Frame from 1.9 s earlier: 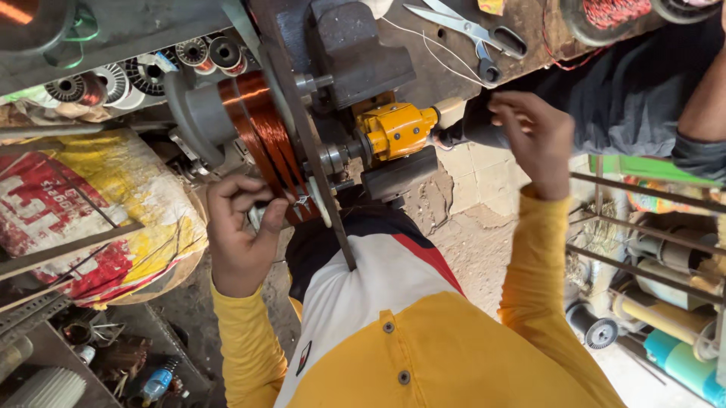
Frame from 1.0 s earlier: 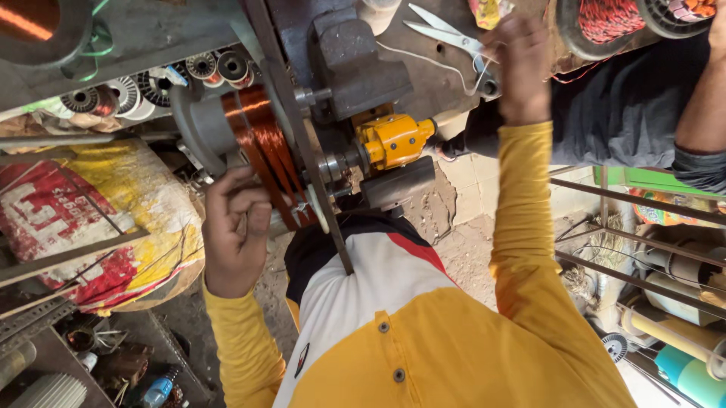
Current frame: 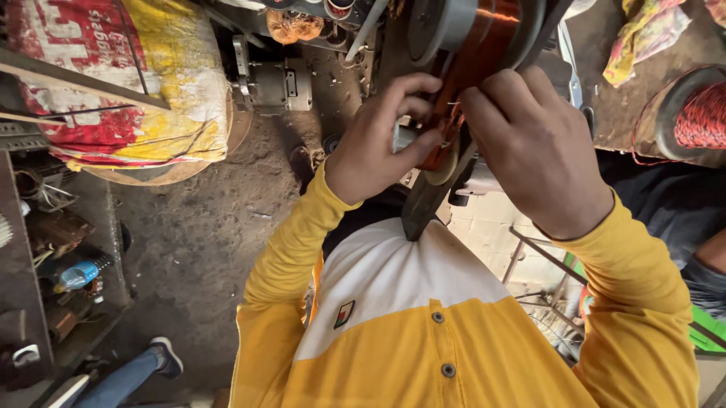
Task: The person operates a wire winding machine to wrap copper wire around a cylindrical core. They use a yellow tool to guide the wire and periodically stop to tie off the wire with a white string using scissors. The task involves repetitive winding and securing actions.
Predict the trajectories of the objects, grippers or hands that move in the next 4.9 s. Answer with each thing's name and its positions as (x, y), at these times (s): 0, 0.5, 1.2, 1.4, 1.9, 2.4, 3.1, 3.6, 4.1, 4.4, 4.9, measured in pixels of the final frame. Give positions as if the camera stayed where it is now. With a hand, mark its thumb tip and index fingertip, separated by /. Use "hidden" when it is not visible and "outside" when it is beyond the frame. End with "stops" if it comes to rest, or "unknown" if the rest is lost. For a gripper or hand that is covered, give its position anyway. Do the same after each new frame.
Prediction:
white string: (454, 107) (461, 106) (469, 106) (482, 103) (470, 106) (454, 117) (451, 111) (456, 111) (447, 114) (437, 115) (454, 127)
winding frame with copper coil: (471, 68) (468, 72) (492, 73) stops
left hand: (437, 135)/(433, 82) (436, 119)/(448, 85) (424, 106)/(429, 95) (440, 112)/(445, 99) (453, 124)/(453, 104) (440, 133)/(437, 115) (424, 116)/(423, 107) (432, 126)/(432, 113) (436, 128)/(425, 119) (424, 128)/(413, 114) (425, 134)/(429, 115)
right hand: (472, 125)/(462, 91) (462, 135)/(462, 110) (492, 126)/(503, 105) (487, 122)/(497, 108) (470, 120)/(480, 102) (458, 130)/(466, 109) (459, 129)/(469, 109) (454, 129)/(463, 109) (452, 127)/(460, 107) (450, 129)/(456, 108) (455, 137)/(467, 116)

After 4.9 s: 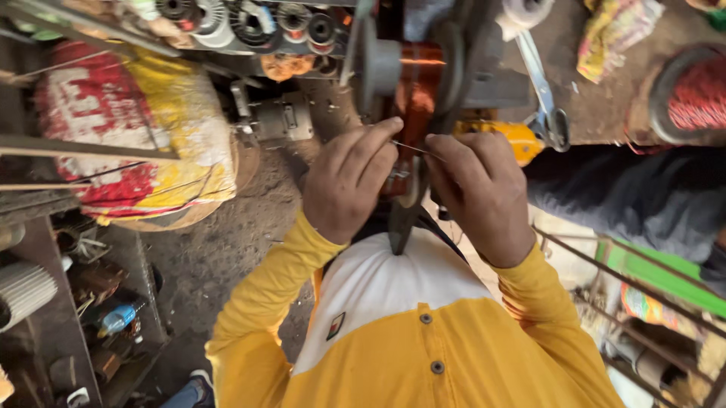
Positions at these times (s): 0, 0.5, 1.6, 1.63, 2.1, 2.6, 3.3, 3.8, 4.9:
black-handled scissors: (543, 94) (543, 94) (579, 166) (588, 167) (466, 196) (446, 221) (404, 196) (396, 200) (619, 155)
white string: (410, 147) (453, 146) (360, 151) (363, 151) (396, 158) (407, 177) (412, 170) (427, 175) hidden
left hand: (394, 154)/(393, 137) (387, 153)/(392, 145) (265, 169)/(256, 169) (270, 169)/(261, 168) (350, 170)/(352, 164) (353, 177)/(337, 184) (364, 182)/(342, 202) (371, 192)/(348, 214) outside
right hand: (422, 153)/(426, 134) (576, 112)/(588, 96) (606, 231)/(590, 193) (610, 241)/(589, 198) (518, 283)/(489, 245) (515, 288)/(500, 267) (451, 264)/(438, 241) (433, 262)/(411, 231) (600, 173)/(635, 131)

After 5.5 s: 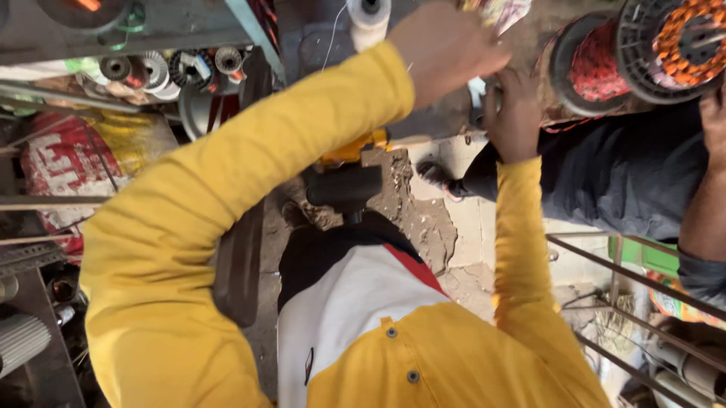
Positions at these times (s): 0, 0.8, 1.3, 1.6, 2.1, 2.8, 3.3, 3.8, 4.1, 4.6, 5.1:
white string: (335, 34) (335, 34) (335, 34) (345, 67) hidden hidden hidden hidden hidden hidden hidden
winding frame with copper coil: (233, 125) (254, 108) (253, 110) (261, 114) (260, 128) (298, 148) (285, 161) (292, 169) (302, 93) (312, 78) (309, 110)
yellow crank handle: (419, 135) (419, 135) (419, 135) (419, 135) (419, 135) (419, 135) (419, 135) (430, 148) (435, 109) (443, 97) (447, 124)
left hand: (467, 66)/(479, 59) (333, 193)/(315, 145) (321, 196)/(300, 167) (318, 198)/(289, 171) (312, 216)/(286, 217) (306, 220)/(303, 208) (281, 244)/(291, 236) (287, 213)/(299, 211) (275, 188)/(287, 185) (295, 197)/(301, 197) (296, 221)/(303, 220)
right hand: (482, 95)/(493, 61) (509, 41)/(512, 34) (363, 83)/(341, 67) (381, 75)/(369, 69) (533, 23)/(524, 19) (322, 249)/(344, 199) (327, 262)/(348, 202) (429, 188)/(415, 162) (432, 148)/(428, 127) (435, 146)/(444, 139) (441, 166)/(452, 165)

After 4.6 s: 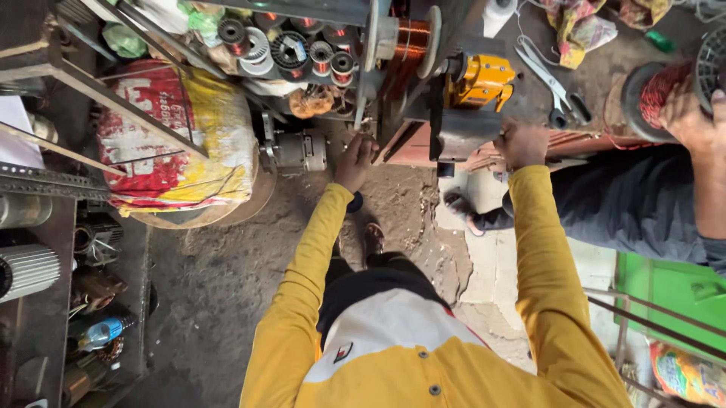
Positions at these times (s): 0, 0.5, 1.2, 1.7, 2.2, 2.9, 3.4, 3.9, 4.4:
winding frame with copper coil: (406, 54) (407, 67) (408, 47) (412, 89) (411, 76) (405, 63) (414, 82) (408, 72) (409, 74)
yellow crank handle: (503, 102) (508, 115) (540, 99) (536, 68) (523, 96) (543, 107) (529, 69) (507, 118) (554, 91)
left hand: (371, 142)/(373, 145) (369, 159)/(372, 163) (370, 156)/(373, 159) (370, 160)/(373, 162) (369, 165)/(372, 167) (367, 164)/(370, 164) (370, 165)/(372, 169) stops
right hand: (494, 133)/(502, 129) (504, 139)/(513, 139) (573, 78)/(572, 93) (549, 47)/(548, 47) (509, 107)/(511, 105) (574, 86)/(570, 96) (541, 44)/(537, 52) (504, 122)/(508, 127) (586, 49)/(584, 69)

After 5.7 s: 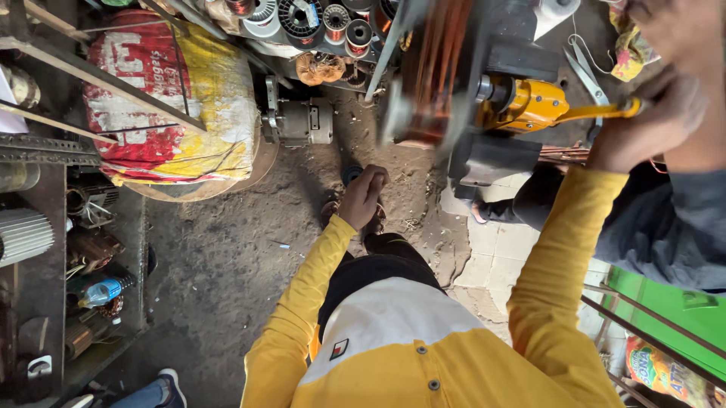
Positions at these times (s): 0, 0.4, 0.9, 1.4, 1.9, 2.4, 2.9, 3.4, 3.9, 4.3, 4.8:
winding frame with copper coil: (437, 70) (441, 67) (436, 73) (464, 68) (442, 71) (436, 70) (437, 73) (438, 65) (453, 71) (442, 65) (440, 71)
yellow crank handle: (599, 111) (566, 75) (546, 142) (600, 91) (562, 95) (568, 140) (581, 66) (544, 117) (601, 117) (565, 72) (543, 144)
right hand: (660, 76)/(648, 100) (578, 57)/(581, 65) (555, 143)/(556, 156) (658, 48)/(645, 74) (550, 94)/(560, 85) (609, 137)/(603, 158) (615, 33)/(612, 41) (538, 141)/(544, 145) (666, 88)/(657, 104) (587, 55)/(585, 56) (552, 152)/(555, 169)

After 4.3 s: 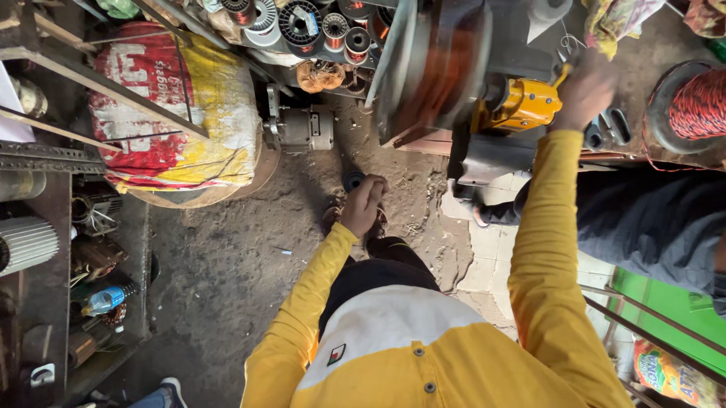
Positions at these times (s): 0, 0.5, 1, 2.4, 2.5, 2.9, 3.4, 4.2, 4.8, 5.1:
yellow crank handle: (561, 77) (540, 147) (591, 91) (577, 76) (565, 73) (541, 127) (593, 112) (538, 127) (596, 112) (574, 72)
right hand: (582, 60)/(580, 61) (548, 154)/(552, 172) (638, 55)/(633, 69) (609, 47)/(600, 55) (587, 62)/(582, 60) (542, 141)/(543, 149) (659, 74)/(645, 99) (542, 137)/(542, 151) (671, 74)/(656, 94) (602, 39)/(593, 57)

